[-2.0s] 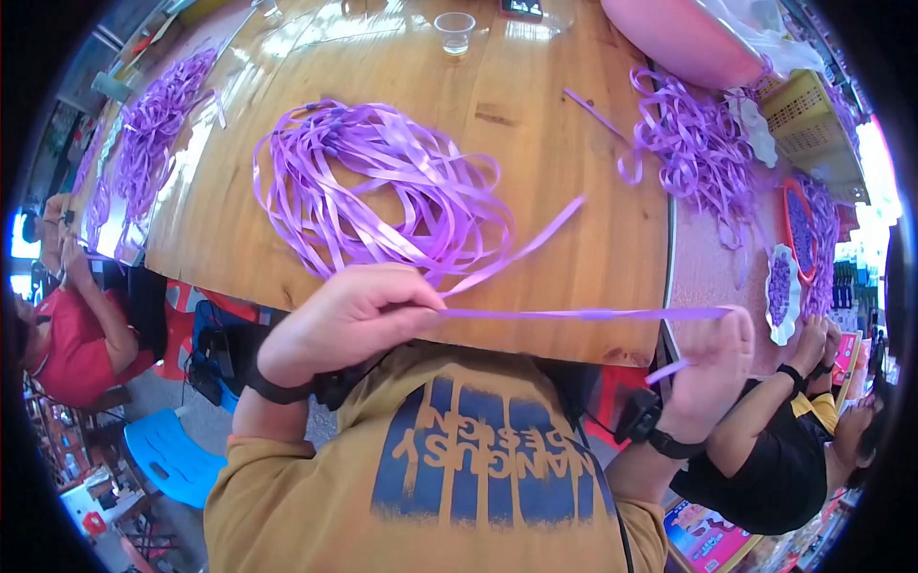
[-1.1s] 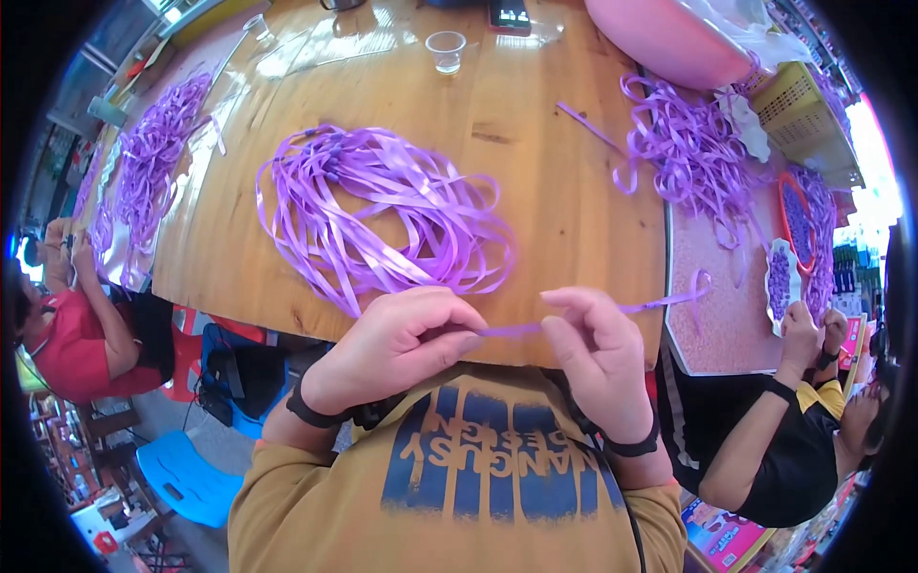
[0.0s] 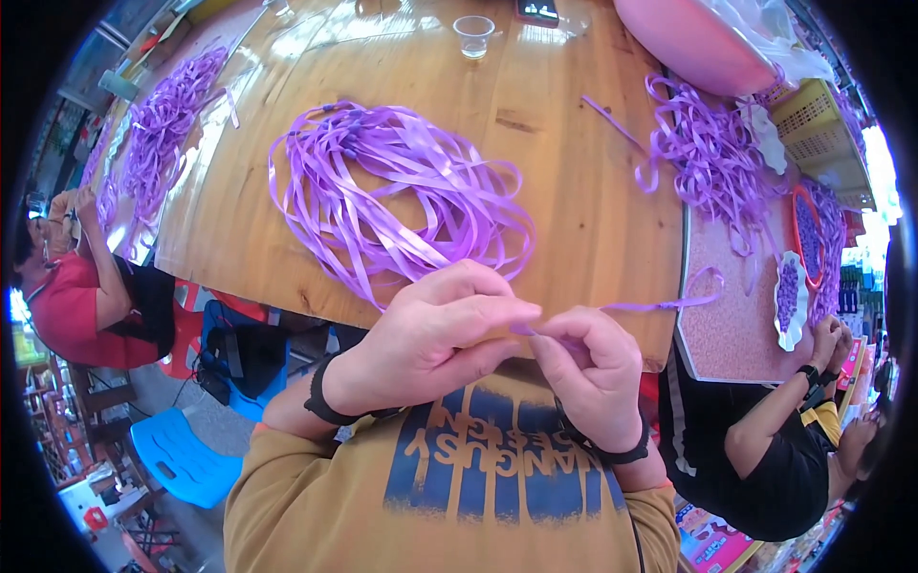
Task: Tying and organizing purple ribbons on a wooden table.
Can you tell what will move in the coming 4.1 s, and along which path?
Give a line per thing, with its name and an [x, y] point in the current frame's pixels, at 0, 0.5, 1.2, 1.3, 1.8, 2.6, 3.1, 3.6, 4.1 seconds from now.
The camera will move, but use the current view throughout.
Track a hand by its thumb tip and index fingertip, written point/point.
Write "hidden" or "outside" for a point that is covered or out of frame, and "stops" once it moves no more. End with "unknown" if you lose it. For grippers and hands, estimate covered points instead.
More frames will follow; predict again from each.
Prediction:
single purple ribbon with small beads: [631, 307] [626, 308] [630, 306] [630, 307] [613, 308] [610, 304] [607, 305] [604, 305] [598, 304]
left hand: [510, 332]/[521, 311] [496, 344]/[500, 353] [512, 359]/[517, 356] [513, 358]/[520, 350] [521, 352]/[524, 356] [533, 351]/[542, 343] [536, 348]/[544, 343] [524, 346]/[523, 343] [505, 346]/[508, 340]
right hand: [537, 340]/[542, 333] [517, 347]/[517, 336] [535, 351]/[537, 335] [535, 350]/[539, 339] [539, 360]/[543, 353] [554, 347]/[567, 334] [552, 351]/[564, 339] [537, 352]/[550, 338] [533, 355]/[541, 344]

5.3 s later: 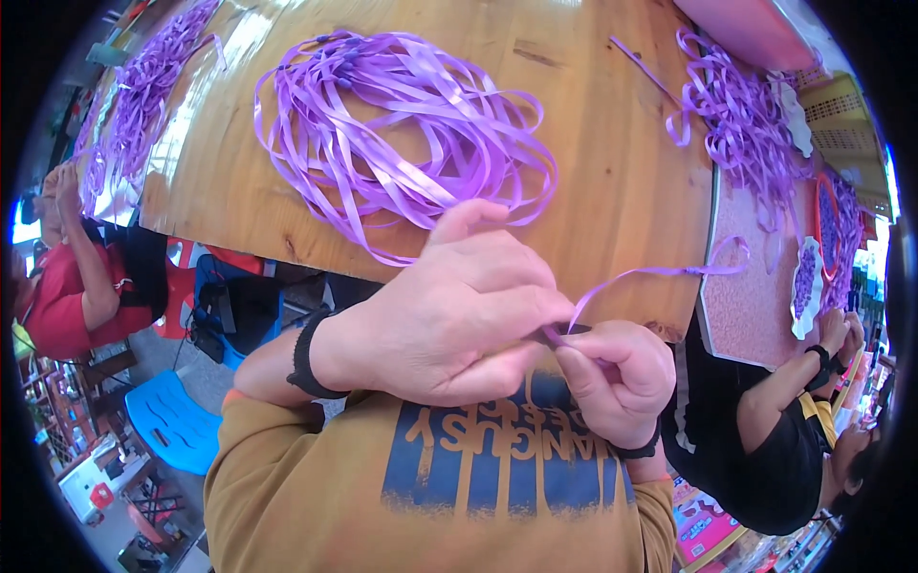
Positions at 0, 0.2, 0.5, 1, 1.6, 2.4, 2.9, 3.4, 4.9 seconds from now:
single purple ribbon with small beads: [631, 272] [635, 274] [637, 286] [615, 311] [546, 292] [528, 247] [627, 237] [617, 242] [675, 265]
left hand: [522, 343]/[553, 318] [519, 369]/[518, 361] [503, 384]/[508, 363] [525, 349]/[536, 344] [368, 278]/[370, 274] [248, 212]/[259, 218] [484, 288]/[480, 287] [451, 280]/[454, 279] outside
right hand: [555, 354]/[568, 345] [548, 374]/[561, 367] [546, 388]/[557, 381] [772, 270]/[757, 263] [836, 320]/[829, 316] [841, 301]/[836, 280] [499, 318]/[486, 230] [497, 300]/[487, 275] [578, 303]/[574, 298]

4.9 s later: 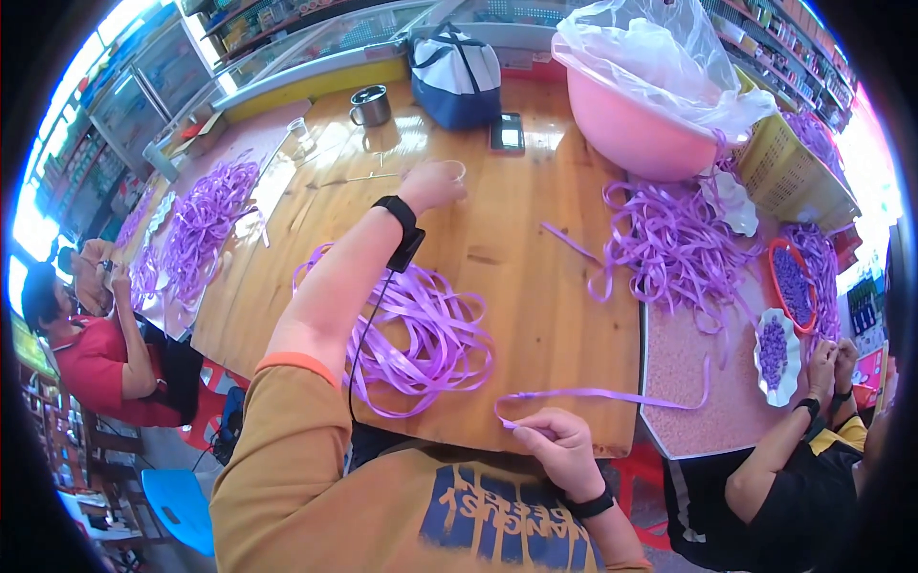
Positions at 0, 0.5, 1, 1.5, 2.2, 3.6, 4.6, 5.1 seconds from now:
single purple ribbon with small beads: [595, 393] [583, 379] [563, 392] [558, 387] [561, 380] [564, 369] [549, 372] [556, 371]
left hand: [461, 189]/[455, 186] [484, 416]/[494, 405] [464, 440]/[462, 435] [464, 418]/[462, 417] [472, 450]/[475, 442] [494, 420]/[509, 419] [448, 412]/[459, 410] [447, 436]/[445, 435]
right hand: [517, 433]/[516, 430] [520, 430]/[520, 423] [498, 444]/[497, 440] [484, 432]/[484, 421] [491, 446]/[492, 435] [515, 427]/[516, 423] [485, 437]/[491, 428] [461, 452]/[464, 443]

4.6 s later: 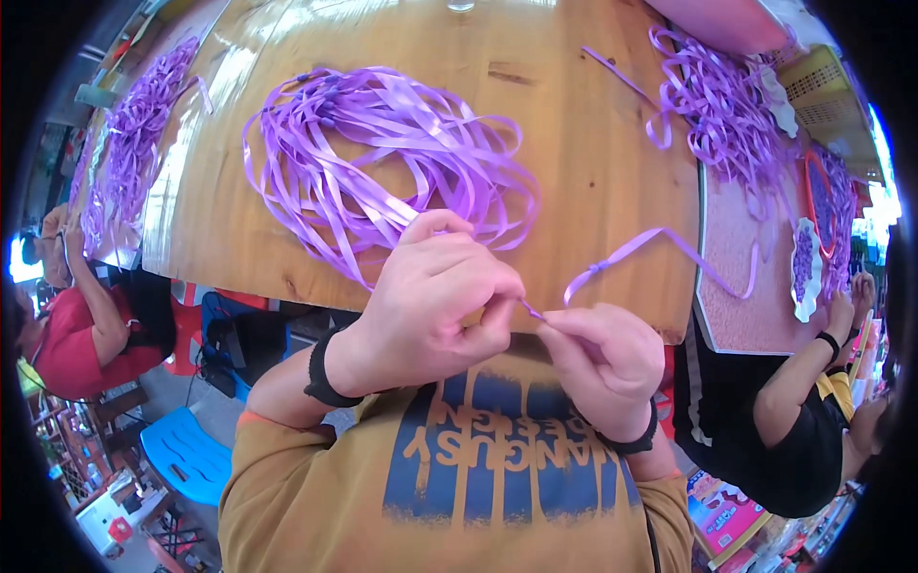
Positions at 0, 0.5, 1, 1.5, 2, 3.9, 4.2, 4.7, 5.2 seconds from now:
single purple ribbon with small beads: [638, 241] [643, 240] [581, 287] [694, 318] [439, 221] [451, 274] [484, 282] [600, 315] [493, 252]
left hand: [483, 296]/[505, 296] [484, 333]/[484, 333] [314, 218]/[325, 203] [578, 351]/[604, 332] [165, 229]/[178, 209] [161, 283]/[166, 266] [168, 281]/[169, 251] [543, 340]/[551, 326] [167, 243]/[171, 222]
right hand: [542, 333]/[555, 321] [507, 357]/[513, 345] [642, 320]/[636, 301] [590, 353]/[586, 348] [800, 292]/[788, 293] [765, 304]/[762, 301] [753, 282]/[746, 261] [641, 350]/[620, 337] [805, 292]/[800, 285]

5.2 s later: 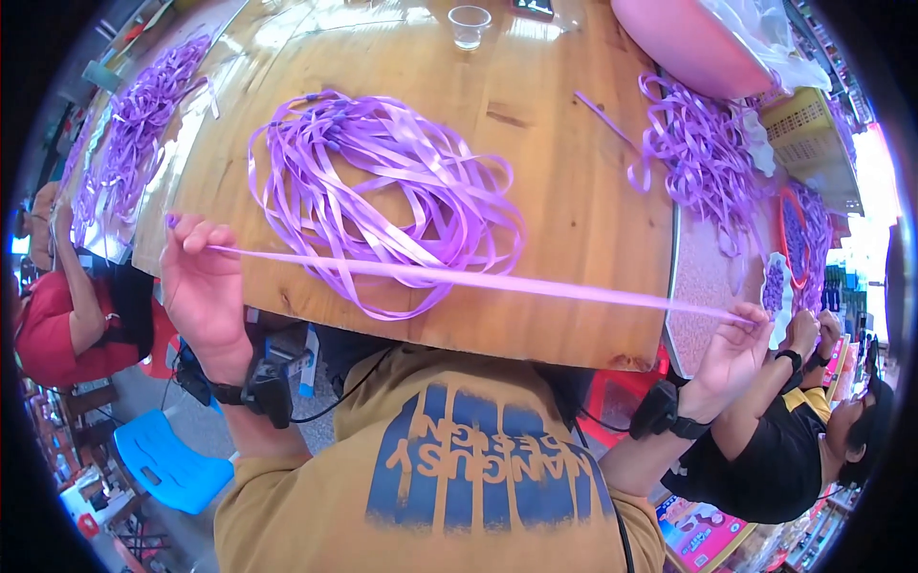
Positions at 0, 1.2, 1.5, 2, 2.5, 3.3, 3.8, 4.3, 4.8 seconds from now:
single purple ribbon with small beads: [488, 281] [483, 289] [559, 310] [548, 340] [547, 340] [537, 340] [542, 288] stops
left hand: [172, 241]/[178, 220] [222, 216]/[228, 195] [502, 299]/[512, 269] [523, 340]/[537, 327] [521, 339]/[534, 324] [519, 347]/[530, 332] [507, 344]/[510, 327] [510, 372]/[513, 353] [509, 372]/[514, 357]
right hand: [771, 321]/[766, 315] [760, 339]/[752, 344] [618, 332]/[615, 316] [558, 352]/[548, 342] [558, 354]/[543, 345] [542, 347]/[531, 340] [528, 353]/[529, 345] [530, 373]/[529, 363] [537, 373]/[529, 361]

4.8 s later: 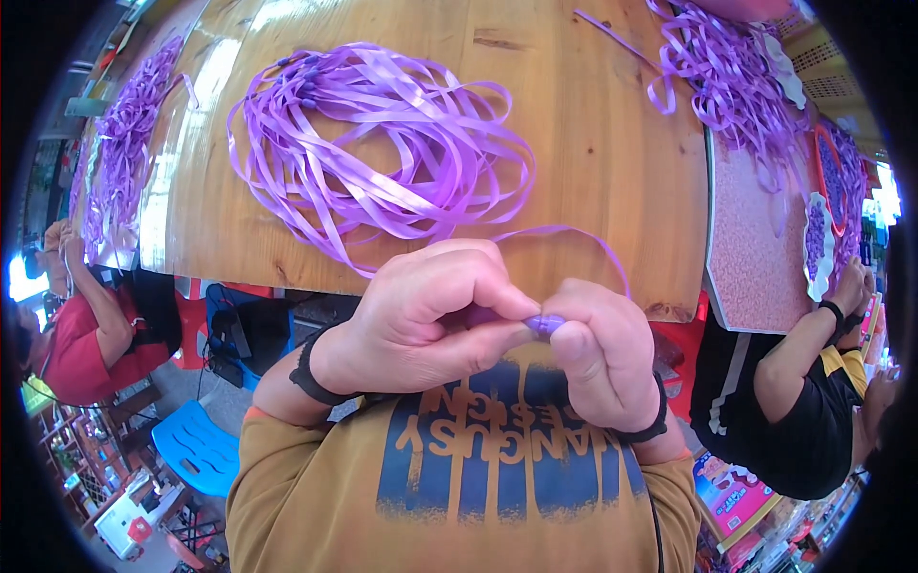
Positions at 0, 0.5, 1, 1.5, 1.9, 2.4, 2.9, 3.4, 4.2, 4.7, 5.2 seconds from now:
single purple ribbon with small beads: [552, 229] [545, 232] [543, 233] [547, 231] [547, 231] [546, 232] [547, 231] [548, 231] [543, 234] [539, 233] [535, 235]
left hand: [519, 334]/[521, 317] [511, 339]/[510, 318] [502, 334]/[511, 317] [506, 325]/[519, 316] [502, 326]/[513, 313] [500, 321]/[511, 308] [507, 332]/[509, 310] [511, 338]/[508, 312] [495, 360]/[503, 345] [492, 372]/[504, 358] [510, 357]/[522, 341]
right hand: [548, 337]/[540, 321] [543, 340]/[534, 322] [542, 342]/[530, 320] [539, 332]/[531, 316] [546, 332]/[534, 319] [544, 333]/[531, 316] [534, 330]/[529, 312] [529, 334]/[524, 322] [520, 363]/[525, 372] [519, 369]/[537, 389] [527, 354]/[530, 370]

